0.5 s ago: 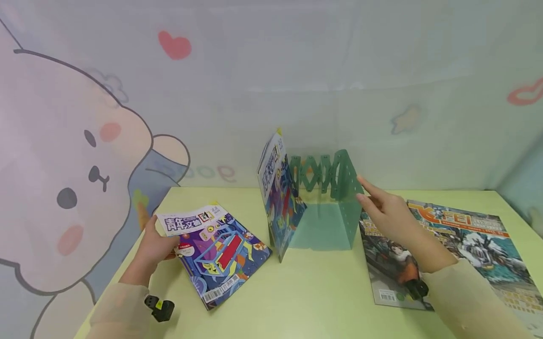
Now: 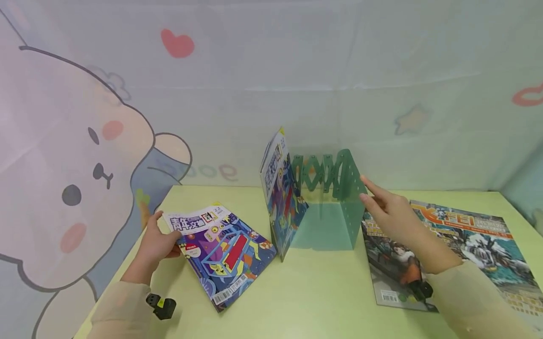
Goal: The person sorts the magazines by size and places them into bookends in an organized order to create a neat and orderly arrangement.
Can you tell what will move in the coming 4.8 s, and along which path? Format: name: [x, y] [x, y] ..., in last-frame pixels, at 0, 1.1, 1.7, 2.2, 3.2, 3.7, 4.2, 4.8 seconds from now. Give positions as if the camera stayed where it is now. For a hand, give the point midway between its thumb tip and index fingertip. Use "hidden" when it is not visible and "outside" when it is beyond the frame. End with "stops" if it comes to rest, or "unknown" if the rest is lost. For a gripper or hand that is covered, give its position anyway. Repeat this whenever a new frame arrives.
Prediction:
small purple cartoon-cover magazine: [221, 253] [220, 245] [222, 240] [219, 226] [214, 205] [213, 203] [210, 201] [208, 198]
left hand: [175, 218] [178, 205] [183, 197] [182, 191] [176, 187] [174, 186] [170, 185] [166, 185]

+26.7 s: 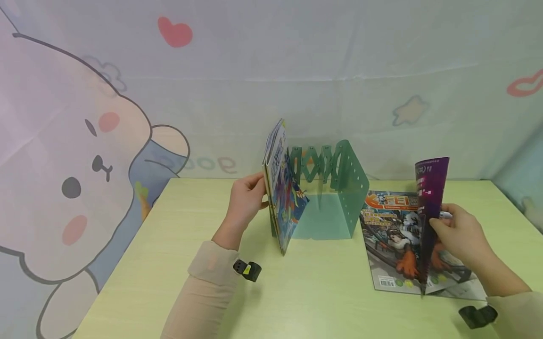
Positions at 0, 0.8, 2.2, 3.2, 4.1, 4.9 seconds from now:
large sci-fi magazine with robot cover and purple back: [434, 226] [429, 219] [420, 204] [408, 191] [416, 175] [417, 169]
left hand: [270, 173] [270, 173] [268, 173] [269, 173] [269, 173] [272, 189]
right hand: [421, 209] [420, 205] [418, 203] [425, 203] [429, 199] [433, 196]

